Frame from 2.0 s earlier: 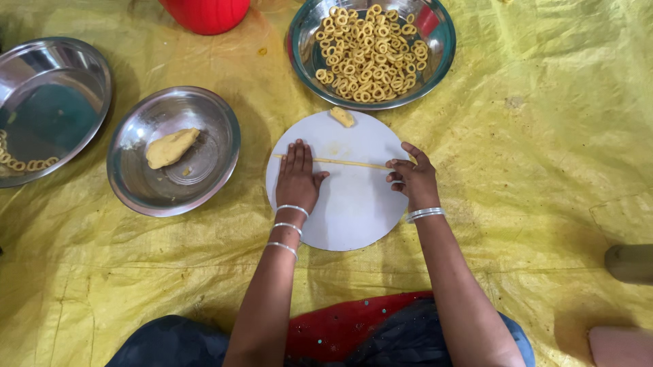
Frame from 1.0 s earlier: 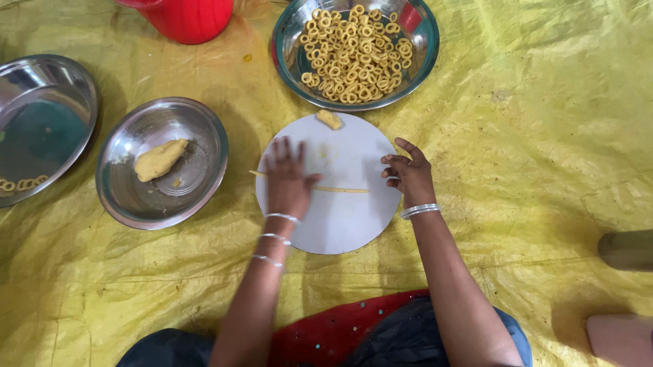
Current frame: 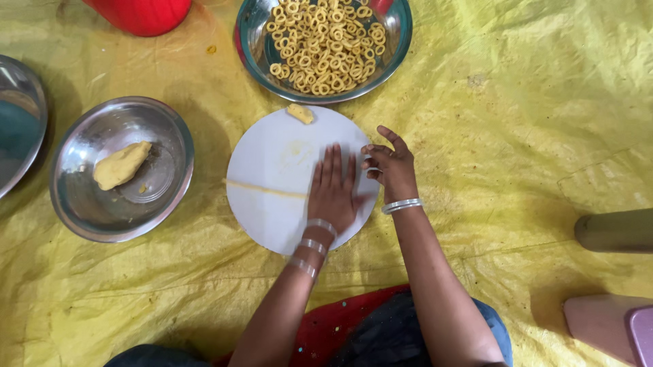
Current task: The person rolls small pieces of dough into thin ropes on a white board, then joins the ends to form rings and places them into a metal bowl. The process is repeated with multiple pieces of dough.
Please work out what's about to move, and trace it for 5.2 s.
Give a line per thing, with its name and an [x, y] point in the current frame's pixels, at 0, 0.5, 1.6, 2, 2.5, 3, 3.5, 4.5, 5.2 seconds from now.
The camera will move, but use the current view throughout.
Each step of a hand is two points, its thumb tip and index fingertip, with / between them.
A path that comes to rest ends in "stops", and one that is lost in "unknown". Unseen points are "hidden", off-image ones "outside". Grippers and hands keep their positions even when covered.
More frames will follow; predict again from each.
thin yellow dough rope: [288, 193] [289, 174] [307, 188] [297, 187] [283, 176] [286, 183] [295, 172] [294, 175] [292, 178]
left hand: [367, 196]/[350, 156] [368, 160]/[353, 124] outside outside [231, 287]/[224, 276] [321, 197]/[322, 219] [327, 162]/[338, 170] [333, 175]/[340, 191] [324, 175]/[339, 185]
right hand: [370, 149]/[380, 131] [376, 144]/[386, 126] [351, 170]/[359, 177] [341, 178]/[346, 178] [325, 186]/[332, 173] [333, 181]/[337, 176] [340, 174]/[346, 171] [333, 162]/[345, 149] [333, 165]/[338, 160]

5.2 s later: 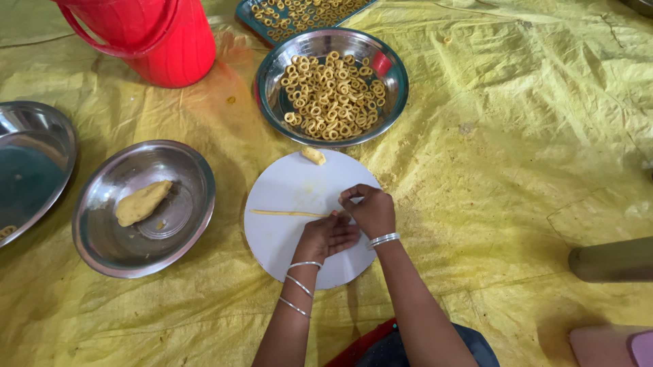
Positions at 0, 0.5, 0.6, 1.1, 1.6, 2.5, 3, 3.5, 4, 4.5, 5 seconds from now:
thin yellow dough rope: [304, 214] [310, 196] [313, 189] [320, 197] [321, 202] [320, 207] [317, 207] [315, 207] [312, 206] [318, 205] [318, 205]
small yellow dough ring: hidden hidden hidden [328, 214] [329, 217] [330, 217] [326, 221] [325, 221] [322, 218] [316, 233] hidden
left hand: [334, 211]/[347, 220] [322, 197]/[325, 192] [322, 194]/[325, 186] [321, 204]/[318, 195] [321, 211]/[316, 194] [322, 211]/[317, 194] [319, 216]/[317, 186] [322, 214]/[321, 190] [319, 216]/[314, 193] [315, 233]/[318, 215] [295, 153]/[300, 153]
right hand: [343, 201]/[347, 197] [342, 201]/[338, 197] [338, 204]/[335, 199] [330, 212]/[332, 206] [331, 211]/[333, 201] [334, 206]/[330, 199] [332, 216]/[322, 210] [329, 211]/[322, 207] [343, 210]/[332, 203] [354, 190]/[357, 175] [355, 205]/[350, 197]

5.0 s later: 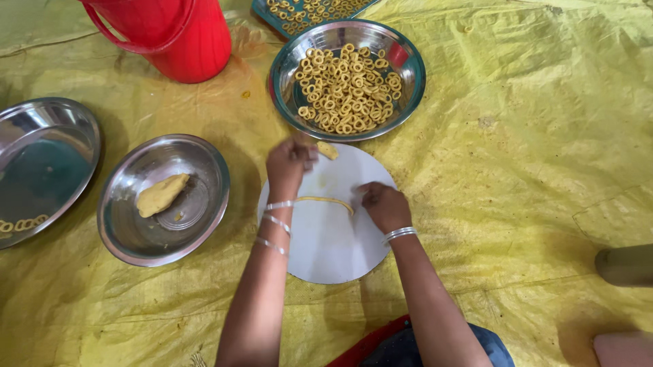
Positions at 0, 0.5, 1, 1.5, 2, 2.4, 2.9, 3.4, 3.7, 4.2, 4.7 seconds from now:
thin yellow dough rope: [326, 200] [314, 195] [319, 195] [327, 190] [331, 193] [326, 192] [327, 195] [334, 199] [329, 200] [338, 199] [331, 215]
small yellow dough ring: hidden hidden hidden [341, 203] [341, 210] [339, 213] [338, 219] [322, 230] hidden hidden hidden
left hand: [305, 146]/[310, 145] [334, 214]/[340, 222] [324, 200]/[327, 195] [331, 196]/[334, 195] [334, 204]/[324, 193] [333, 206]/[318, 190] [334, 211]/[320, 192] [321, 230]/[321, 211] [312, 151]/[312, 143] [322, 222]/[340, 194] [316, 219]/[319, 209]
right hand: [366, 197]/[361, 190] [355, 209]/[347, 203] [348, 193]/[349, 187] [342, 202]/[342, 195] [341, 206]/[340, 193] [341, 206]/[338, 197] [343, 213]/[330, 206] [348, 210]/[346, 205] [347, 216]/[342, 210] [348, 203]/[342, 191] [355, 213]/[356, 213]

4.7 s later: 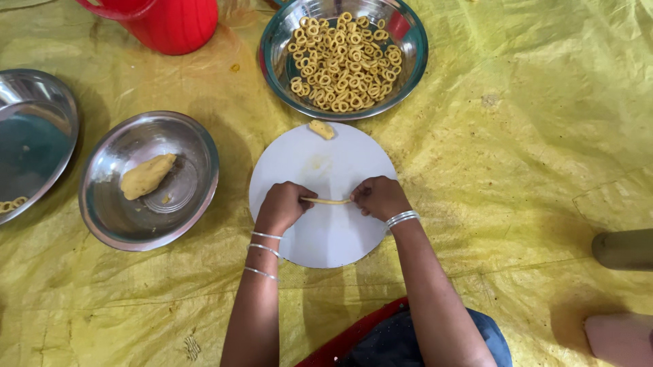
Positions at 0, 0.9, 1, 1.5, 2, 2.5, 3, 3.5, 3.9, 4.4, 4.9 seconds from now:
thin yellow dough rope: [329, 202] [313, 208] [310, 197] [311, 198] [320, 215] [326, 200] [327, 195] [328, 180] [322, 175] [316, 172] [321, 181]
left hand: [313, 205]/[316, 195] [388, 210]/[370, 165] [382, 188]/[367, 145] [385, 183]/[365, 140] [392, 225]/[382, 176] [361, 231]/[332, 189] [362, 220]/[335, 180] [363, 198]/[336, 160] [369, 193]/[344, 160] [369, 192]/[347, 157] [376, 200]/[358, 167]
right hand: [354, 199]/[355, 199] [402, 155]/[417, 144] [403, 156]/[418, 146] [406, 159]/[416, 150] [407, 158]/[411, 159] [404, 160]/[408, 159] [402, 161]/[405, 159] [400, 159]/[403, 159] [397, 160]/[401, 159] stops

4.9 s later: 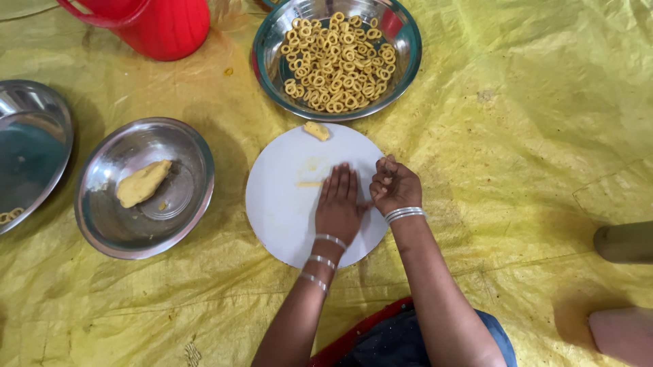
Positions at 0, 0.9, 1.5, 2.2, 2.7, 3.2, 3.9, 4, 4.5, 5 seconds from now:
thin yellow dough rope: [314, 185] [334, 198] [340, 198] [338, 185] [330, 182] [335, 180] [338, 193] [341, 192] [345, 182] [338, 201]
left hand: [370, 201]/[350, 169] [348, 232]/[318, 197] [352, 228]/[323, 195] [347, 201]/[319, 170] [327, 197]/[304, 168] [332, 197]/[309, 169] [337, 224]/[321, 191] [344, 225]/[329, 194] [349, 200]/[331, 174] [346, 238]/[318, 207]

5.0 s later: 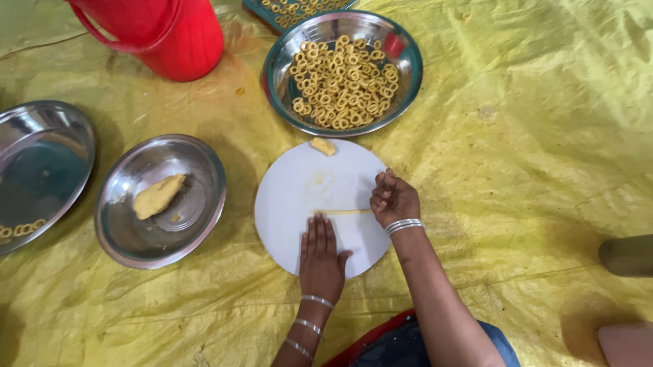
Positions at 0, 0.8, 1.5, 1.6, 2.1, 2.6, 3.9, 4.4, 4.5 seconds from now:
thin yellow dough rope: [343, 212] [345, 200] [325, 213] [332, 212] [334, 240] [329, 220] [344, 208] [335, 207] [334, 208]
left hand: [351, 248]/[324, 218] [342, 219]/[322, 193] [390, 224]/[369, 181] [400, 207]/[384, 164] [399, 263]/[387, 216] [397, 220]/[379, 178] [331, 202]/[320, 183] [354, 223]/[365, 223] [348, 213]/[353, 210]
right hand: [387, 177]/[389, 171] [386, 178]/[390, 174] [432, 173]/[429, 169] [430, 173]/[426, 171] [421, 173]/[418, 171] [416, 174]/[413, 171] [374, 181]/[375, 162] [360, 217]/[361, 210] [360, 218]/[359, 210]

